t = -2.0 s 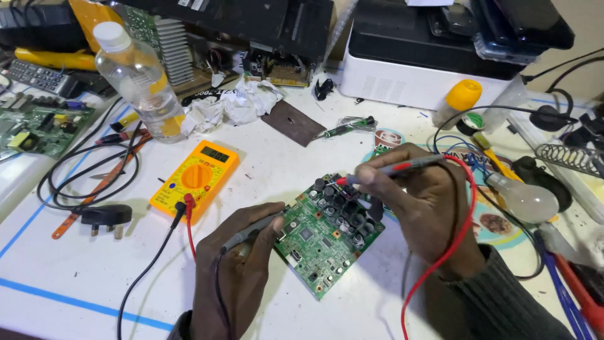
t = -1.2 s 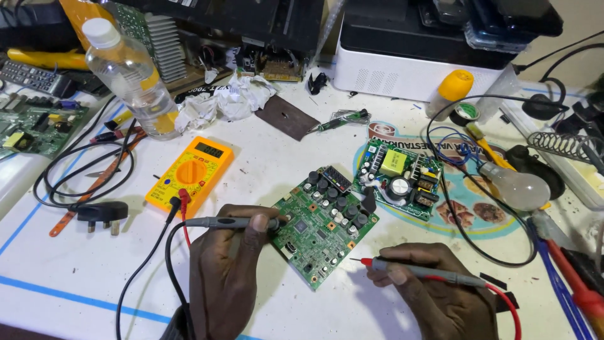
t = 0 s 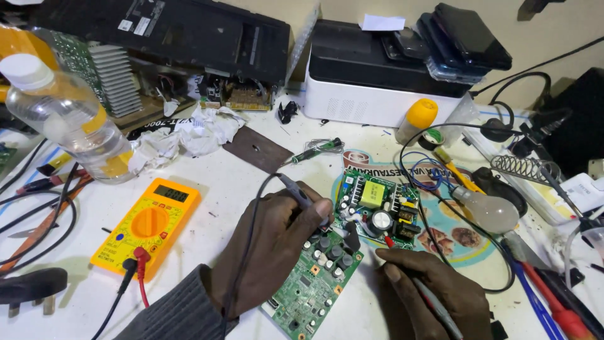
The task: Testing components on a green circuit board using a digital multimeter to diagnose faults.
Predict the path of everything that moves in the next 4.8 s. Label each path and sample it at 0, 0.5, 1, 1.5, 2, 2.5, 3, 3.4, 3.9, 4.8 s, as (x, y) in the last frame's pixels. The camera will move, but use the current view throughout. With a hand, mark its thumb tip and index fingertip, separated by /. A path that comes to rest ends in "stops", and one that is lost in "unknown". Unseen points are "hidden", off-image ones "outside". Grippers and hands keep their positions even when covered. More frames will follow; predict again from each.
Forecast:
grey multimeter probe with black lead: (302, 198) (267, 175) (298, 208) (323, 225) (331, 227) (334, 230) (332, 229) (334, 228) (332, 226) (332, 218)
grey and red multimeter probe with red lead: (423, 291) (423, 285) (400, 289) (380, 299) (386, 291) (391, 290) (394, 291) stops
left hand: (327, 203)/(327, 212) (290, 174)/(304, 201) (332, 208)/(333, 225) (351, 227)/(350, 230) (357, 236)/(358, 230) (356, 237)/(358, 233) (353, 236)/(353, 229) (354, 234)/(357, 227) (355, 233)/(355, 231) (353, 226)/(358, 231)
right hand: (389, 270)/(380, 253) (392, 262)/(382, 249) (400, 285)/(406, 259) (368, 294)/(383, 315) (373, 278)/(370, 268) (374, 270)/(374, 269) (375, 272)/(375, 269) (375, 272)/(375, 268) (376, 271)/(373, 267) (381, 272)/(371, 273)

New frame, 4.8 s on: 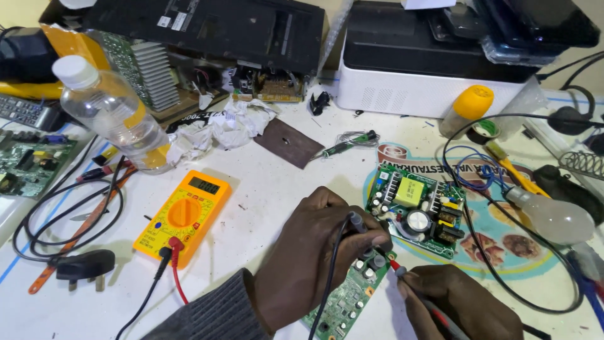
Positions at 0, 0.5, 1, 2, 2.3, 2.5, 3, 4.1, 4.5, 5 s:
right hand: (413, 284)/(401, 283) (409, 289)/(402, 287) (409, 297)/(405, 288) (412, 299)/(407, 295) (414, 286)/(402, 286) (412, 282)/(402, 281) (407, 281)/(399, 279) (413, 292)/(404, 290) stops

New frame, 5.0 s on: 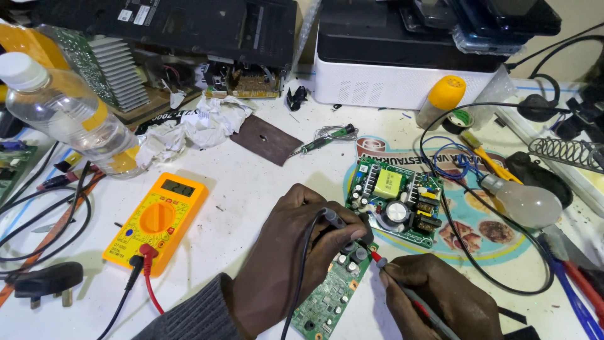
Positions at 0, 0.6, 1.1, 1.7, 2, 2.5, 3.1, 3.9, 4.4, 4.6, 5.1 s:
grey multimeter probe with black lead: (337, 221) (336, 222) (336, 223) (335, 224) (324, 212) (332, 218) (334, 221) stops
left hand: (362, 230)/(364, 227) (360, 228)/(364, 227) (358, 228)/(363, 230) (358, 229)/(362, 228) (351, 217)/(350, 216) (357, 222)/(347, 215) (359, 226)/(365, 232) (360, 228)/(356, 227) (357, 230)/(361, 232) stops

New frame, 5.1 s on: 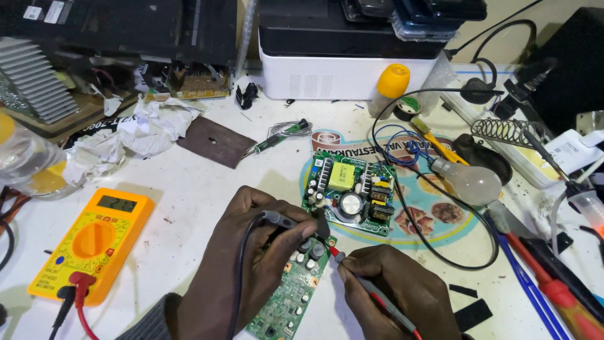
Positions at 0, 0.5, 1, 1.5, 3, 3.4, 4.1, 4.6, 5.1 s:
left hand: (307, 228)/(315, 225) (308, 228)/(318, 225) (308, 225)/(311, 223) (310, 228)/(314, 223) (309, 226)/(314, 227) (308, 226)/(314, 221) (302, 228)/(313, 223) (306, 227)/(313, 225) (307, 231)/(289, 225)

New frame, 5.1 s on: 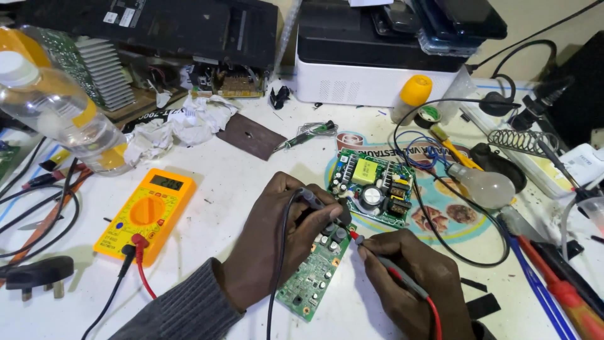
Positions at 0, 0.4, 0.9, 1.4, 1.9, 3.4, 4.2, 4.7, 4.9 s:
grey multimeter probe with black lead: (314, 202) (295, 192) (309, 197) (321, 197) (318, 190) (321, 193) (325, 188) stops
grey and red multimeter probe with red lead: (388, 264) (414, 268) (409, 274) (403, 274) (399, 273) (400, 273) (403, 270) stops
left hand: (338, 210)/(321, 205) (327, 192)/(326, 215) (337, 200)/(336, 207) (349, 203)/(342, 205) (343, 195)/(340, 204) stops
right hand: (367, 257)/(370, 250) (381, 250)/(386, 248) (379, 263)/(384, 261) (372, 259)/(379, 258) (367, 261)/(377, 257) (365, 259)/(379, 259) (373, 260)/(375, 259) (371, 259)/(376, 259) (369, 257)/(373, 259)

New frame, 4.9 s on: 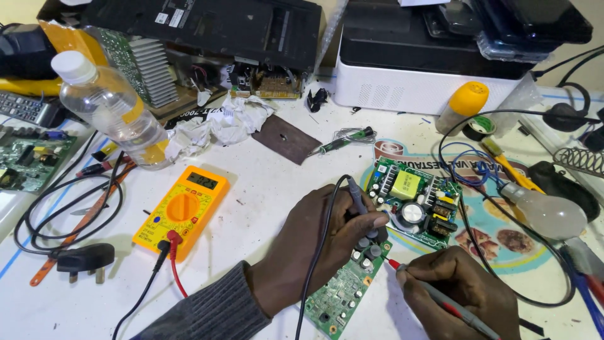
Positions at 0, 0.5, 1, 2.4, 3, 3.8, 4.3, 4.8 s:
grey multimeter probe with black lead: (360, 203) (360, 204) (360, 204) (360, 205) (361, 206) (360, 205) (351, 194) (363, 194)
grey and red multimeter probe with red lead: (442, 298) (440, 300) (440, 299) (436, 300) (436, 305) (445, 301) (444, 280) (434, 279)
green circuit board with chips and round capacitors: (347, 274) (347, 274) (347, 274) (347, 274) (347, 274) (347, 274) (315, 254) (320, 253)
left hand: (384, 213)/(373, 223) (386, 212)/(374, 224) (387, 213)/(371, 229) (381, 220)/(375, 217) (381, 220)/(377, 216) (391, 214)/(362, 235) (371, 218)/(366, 220) (383, 218)/(373, 222)
right hand: (402, 279)/(407, 283) (401, 280)/(410, 280) (403, 276)/(413, 283) (398, 278)/(408, 281) (399, 282)/(409, 285) (404, 275)/(413, 282) (396, 268)/(404, 249) (391, 264)/(395, 272)

